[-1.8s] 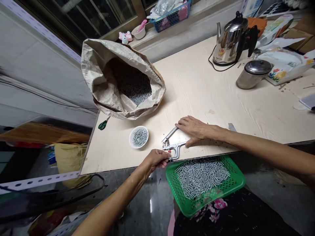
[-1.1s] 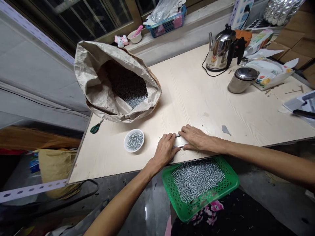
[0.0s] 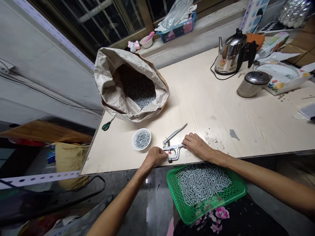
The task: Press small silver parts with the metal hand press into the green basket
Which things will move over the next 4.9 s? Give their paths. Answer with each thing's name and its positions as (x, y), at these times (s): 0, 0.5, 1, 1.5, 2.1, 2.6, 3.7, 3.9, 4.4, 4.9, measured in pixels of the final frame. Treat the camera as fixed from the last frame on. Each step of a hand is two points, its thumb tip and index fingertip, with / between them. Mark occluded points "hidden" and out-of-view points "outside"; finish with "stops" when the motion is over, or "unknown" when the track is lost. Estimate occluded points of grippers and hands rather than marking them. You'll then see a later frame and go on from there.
small silver part: (167, 154) (164, 150) (186, 166) hidden hidden hidden hidden hidden hidden hidden
small silver part: hidden hidden hidden hidden hidden (166, 149) (170, 155) stops
left hand: (168, 155)/(163, 159) (164, 152)/(164, 152) (164, 154)/(164, 151) (143, 139)/(145, 141) (141, 135)/(142, 137) (167, 147)/(167, 150) (172, 155)/(168, 160) stops

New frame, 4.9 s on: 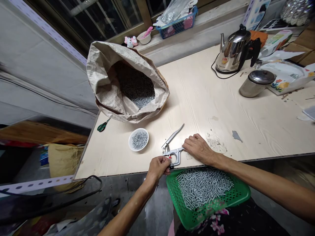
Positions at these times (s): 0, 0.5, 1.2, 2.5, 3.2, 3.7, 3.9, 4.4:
metal hand press: (173, 149) (174, 150) (181, 147) (172, 149) (173, 149) (172, 148) stops
small silver part: (170, 161) (170, 162) hidden hidden hidden (165, 156) hidden hidden
left hand: (172, 161)/(169, 163) (172, 161)/(170, 164) (182, 155)/(178, 142) (191, 165)/(187, 153) (168, 156)/(166, 161) (164, 154)/(164, 158) (161, 154)/(164, 157) (137, 142)/(140, 144)
right hand: (184, 147)/(186, 149) (188, 153)/(177, 132) (189, 153)/(186, 142) (184, 134)/(184, 136) (188, 151)/(184, 149) (186, 150)/(186, 152) stops

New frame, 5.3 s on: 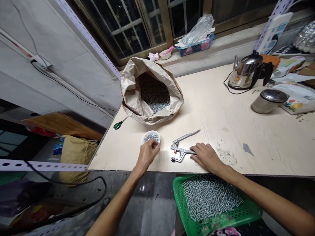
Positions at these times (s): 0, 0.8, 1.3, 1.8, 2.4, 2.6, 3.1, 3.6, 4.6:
metal hand press: (182, 149) (180, 147) (181, 148) (181, 154) (182, 154) (182, 154) (190, 152) (185, 154) (181, 149)
small silver part: hidden (174, 153) (175, 155) (177, 163) (177, 165) (177, 165) hidden hidden hidden
left hand: (158, 146)/(158, 147) (175, 152)/(175, 153) (178, 154)/(176, 156) (181, 163)/(178, 165) (182, 164)/(178, 166) (180, 163)/(177, 167) (192, 155)/(191, 146) (184, 150)/(181, 146) (159, 148)/(160, 148)
right hand: (193, 153)/(191, 151) (188, 149)/(190, 150) (188, 149)/(190, 150) (188, 157)/(187, 150) (193, 158)/(186, 140) (193, 158)/(190, 143) (194, 155)/(192, 149) (194, 156)/(190, 141) (191, 151)/(191, 153)

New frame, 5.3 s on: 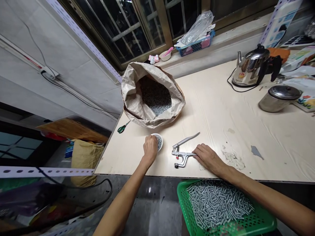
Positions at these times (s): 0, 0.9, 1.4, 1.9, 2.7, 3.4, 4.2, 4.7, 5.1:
small silver part: hidden hidden (174, 159) (177, 160) (178, 166) hidden hidden hidden hidden
left hand: (155, 140)/(156, 140) (169, 160)/(170, 159) (175, 158)/(174, 160) (178, 159)/(177, 161) (183, 167)/(179, 169) (187, 161)/(185, 153) (181, 152)/(178, 151) (171, 165)/(171, 169) (155, 142)/(156, 142)
right hand: (195, 154)/(194, 155) (195, 154)/(195, 155) (195, 154)/(195, 156) (196, 154)/(193, 156) (195, 162)/(191, 144) (196, 160)/(194, 149) (197, 159)/(193, 149) (195, 152)/(195, 154) (195, 151)/(195, 153)

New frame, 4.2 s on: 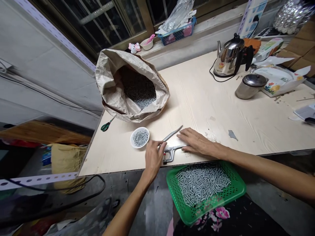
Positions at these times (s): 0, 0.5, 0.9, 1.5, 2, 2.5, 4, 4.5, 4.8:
small silver part: hidden hidden hidden hidden hidden (159, 150) (166, 158) stops
left hand: (167, 144)/(164, 143) (158, 158)/(158, 161) (141, 137)/(143, 137) (141, 132)/(142, 133) (141, 131)/(142, 133) (159, 148)/(159, 151) (170, 157)/(163, 163) stops
right hand: (182, 148)/(178, 140) (180, 142)/(181, 144) (181, 142)/(180, 143) (180, 142)/(180, 143) (180, 141)/(180, 143) (180, 141)/(180, 144) (175, 126)/(175, 130) (182, 151)/(174, 132) (183, 150)/(178, 135)

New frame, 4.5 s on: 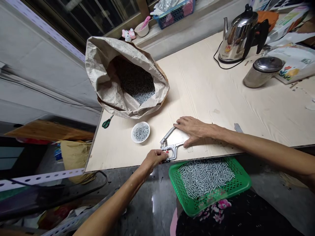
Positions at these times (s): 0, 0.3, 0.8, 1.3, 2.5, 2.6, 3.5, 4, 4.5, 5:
metal hand press: (172, 146) (172, 146) (181, 146) (180, 139) (170, 145) (170, 146) (172, 133) (171, 133) (169, 135) (170, 136)
left hand: (171, 154)/(167, 159) (172, 154)/(167, 159) (184, 148)/(183, 133) (184, 140)/(181, 140) (168, 159)/(169, 155) (164, 156)/(163, 157) (140, 133)/(140, 137) (139, 132)/(140, 135) (158, 144)/(158, 144) (163, 144)/(165, 143)
right hand: (184, 147)/(175, 127) (185, 146)/(180, 131) (186, 151)/(183, 137) (183, 137)/(186, 139) (176, 134)/(176, 132) (179, 145)/(178, 140) (181, 133)/(182, 134) (181, 132)/(182, 133) (182, 134)/(181, 137) (182, 134)/(181, 137)

